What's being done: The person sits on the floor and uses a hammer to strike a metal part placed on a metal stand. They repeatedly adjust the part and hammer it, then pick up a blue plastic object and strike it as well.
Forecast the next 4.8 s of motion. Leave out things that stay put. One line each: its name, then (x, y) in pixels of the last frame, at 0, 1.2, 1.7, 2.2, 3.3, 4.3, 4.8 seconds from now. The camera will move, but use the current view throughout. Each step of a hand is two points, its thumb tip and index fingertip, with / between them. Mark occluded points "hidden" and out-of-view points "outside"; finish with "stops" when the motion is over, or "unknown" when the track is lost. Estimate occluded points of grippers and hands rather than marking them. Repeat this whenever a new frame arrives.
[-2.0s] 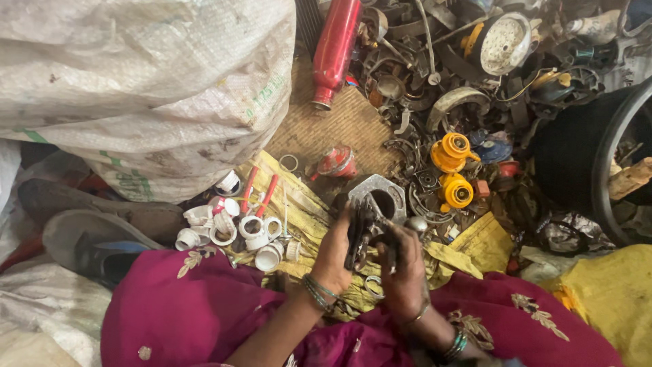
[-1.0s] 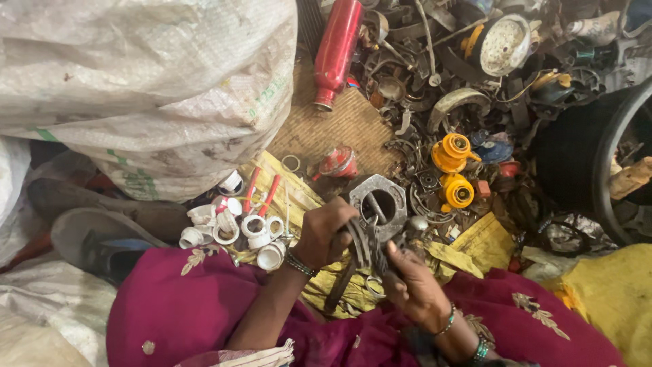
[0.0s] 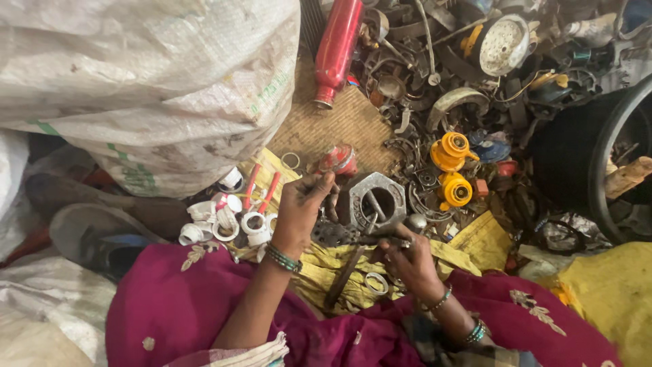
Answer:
curved perforated dark metal part: (367, 239) (424, 229) (395, 235) (425, 228) (418, 225) (395, 228) (404, 233)
round dark metal disc: (328, 219) (363, 236) (364, 214) (367, 217) (370, 220) (367, 215) (367, 236)
left hand: (329, 177)/(339, 190) (370, 210)/(392, 235) (371, 216)/(364, 200) (371, 226)/(360, 194) (376, 243)/(377, 203) (371, 226)/(357, 204) (368, 271)/(371, 246)
right hand: (382, 243)/(378, 239) (433, 229)/(426, 222) (412, 228)/(402, 231) (425, 222)/(413, 231) (424, 229)/(426, 215) (407, 224)/(398, 238) (421, 216)/(410, 229)

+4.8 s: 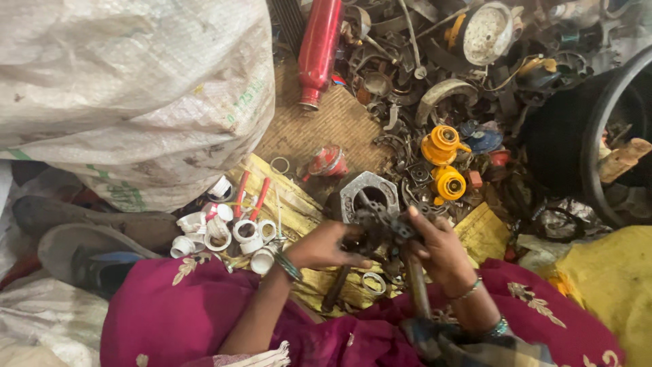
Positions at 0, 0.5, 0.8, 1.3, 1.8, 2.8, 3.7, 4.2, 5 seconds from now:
curved perforated dark metal part: (399, 228) (407, 215) (414, 217) (461, 189) (380, 196) (392, 210) (397, 219) (398, 215) (400, 222)
round dark metal disc: (363, 234) (363, 207) (323, 198) (306, 170) (356, 208) (369, 223) (356, 228) (353, 227) hidden
left hand: (365, 269)/(367, 244) (366, 218)/(372, 208) (315, 193)/(317, 186) (310, 174)/(308, 159) (373, 222)/(367, 199) (393, 247)/(380, 208) (391, 250)/(376, 206) (386, 238)/(370, 201) (376, 231)/(377, 216)
right hand: (416, 211)/(406, 225) (423, 201)/(416, 216) (426, 204)/(422, 214) (448, 190)/(445, 182) (389, 220)/(391, 196) (392, 239)/(387, 211) (413, 235)/(400, 216) (406, 235)/(400, 213) (400, 226)/(389, 222)

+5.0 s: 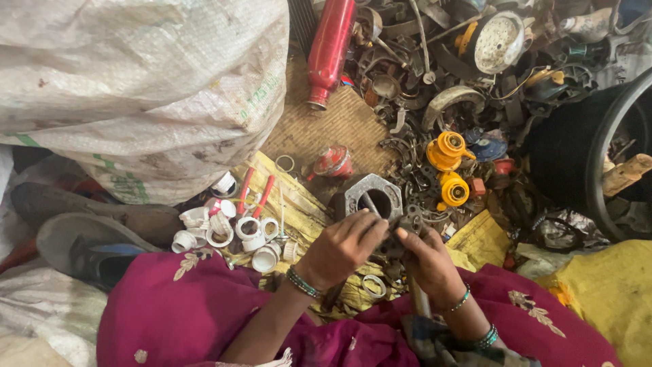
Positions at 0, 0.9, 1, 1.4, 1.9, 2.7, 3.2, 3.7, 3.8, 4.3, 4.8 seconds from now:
curved perforated dark metal part: (404, 226) (394, 224) (401, 226) (399, 232) (403, 230) (419, 215) (408, 222) (372, 229) (369, 226) (384, 227) (386, 251)
round dark metal disc: hidden hidden (354, 219) (356, 221) (358, 224) (366, 220) (363, 220) (352, 228) (348, 226) (351, 217) (359, 232)
left hand: (380, 235)/(382, 219) (361, 206)/(365, 196) (368, 230)/(369, 203) (352, 232)/(365, 221) (368, 216)/(357, 214) (378, 224)/(373, 193) (376, 217)/(364, 219) (346, 197)/(352, 209) (344, 197)/(350, 208) (356, 203)/(357, 201) (358, 212)/(364, 228)
right hand: (404, 230)/(392, 225) (414, 222)/(401, 216) (421, 220)/(405, 217) (408, 232)/(401, 223) (413, 230)/(407, 217) (407, 222)/(407, 212) (396, 233)/(404, 219) (396, 235)/(414, 203) (393, 233)/(393, 207) (394, 241)/(385, 219) (404, 259)/(379, 237)

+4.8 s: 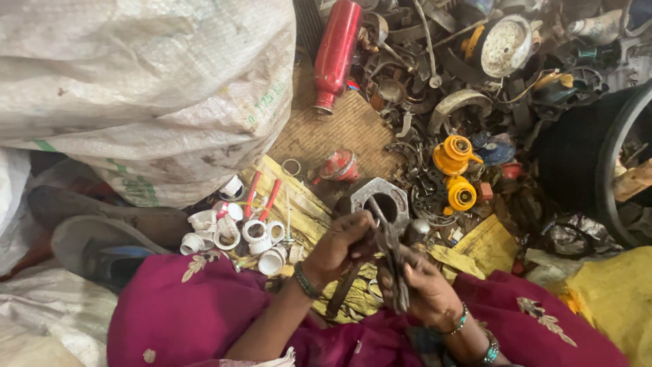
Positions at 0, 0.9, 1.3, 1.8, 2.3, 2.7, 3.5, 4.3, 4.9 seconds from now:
curved perforated dark metal part: (391, 260) (379, 248) (390, 245) (395, 237) (381, 200) (402, 248) (367, 233) (412, 241) (372, 254)
round dark metal disc: (365, 241) hidden hidden hidden (336, 214) hidden hidden hidden hidden
left hand: (363, 220)/(370, 237) (367, 219)/(355, 225) (357, 210)/(353, 207) (360, 203)/(358, 216) (333, 194)/(346, 191) (388, 258)/(386, 251) (360, 209)/(356, 210) (385, 226)/(387, 242) (381, 231)/(377, 228)
right hand: (410, 269)/(385, 246) (403, 269)/(376, 232) (448, 234)/(429, 207) (396, 258)/(403, 224) (401, 244)/(394, 225) (425, 225)/(394, 239) (417, 227)/(388, 252) (399, 252)/(402, 228) (407, 225)/(371, 266)

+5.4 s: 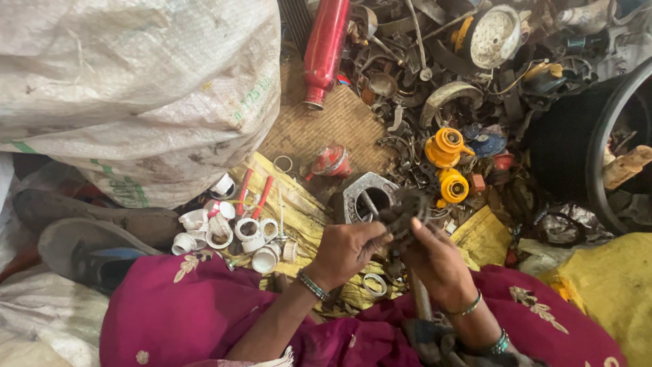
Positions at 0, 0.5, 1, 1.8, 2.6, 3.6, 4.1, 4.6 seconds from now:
curved perforated dark metal part: (405, 214) (363, 227) (388, 236) (383, 225) (383, 244) (378, 237) (384, 231) (390, 232)
round dark metal disc: hidden hidden hidden (365, 224) (366, 238) (359, 227) (363, 233) (362, 233)
left hand: (393, 236)/(381, 237) (357, 203)/(356, 208) (381, 236)/(375, 229) (388, 236)/(367, 185) (387, 249)/(385, 227) (380, 241)/(370, 225) (383, 239)/(381, 221) (380, 235)/(380, 239)
right hand: (417, 222)/(401, 215) (406, 231)/(420, 193) (367, 261)/(377, 223) (380, 245)/(385, 222) (386, 263)/(382, 234) (384, 253)/(377, 232) (392, 239)/(396, 213) (392, 243)/(397, 226)

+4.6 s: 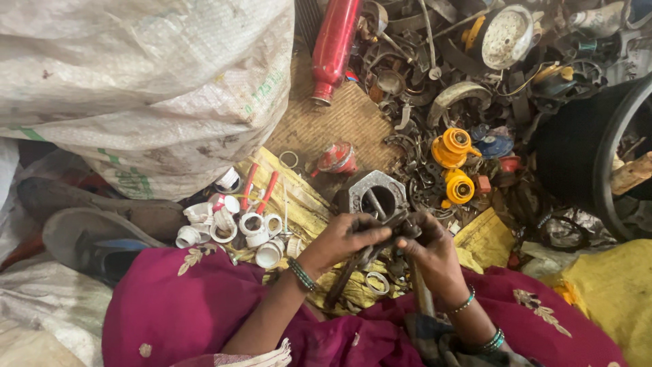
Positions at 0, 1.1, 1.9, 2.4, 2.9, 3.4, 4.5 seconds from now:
curved perforated dark metal part: (395, 230) (385, 223) (395, 215) (392, 224) (392, 228) (394, 222) (418, 205)
left hand: (385, 233)/(384, 237) (392, 244)/(375, 206) (391, 258)/(388, 208) (393, 235)/(389, 213) (389, 247)/(393, 218) (380, 232)/(392, 219) (385, 232)/(382, 199)
right hand: (397, 241)/(402, 224) (374, 258)/(388, 239) (403, 232)/(397, 218) (405, 228)/(390, 225) (408, 223)/(392, 221) (412, 225)/(397, 223) (433, 221)/(422, 207)

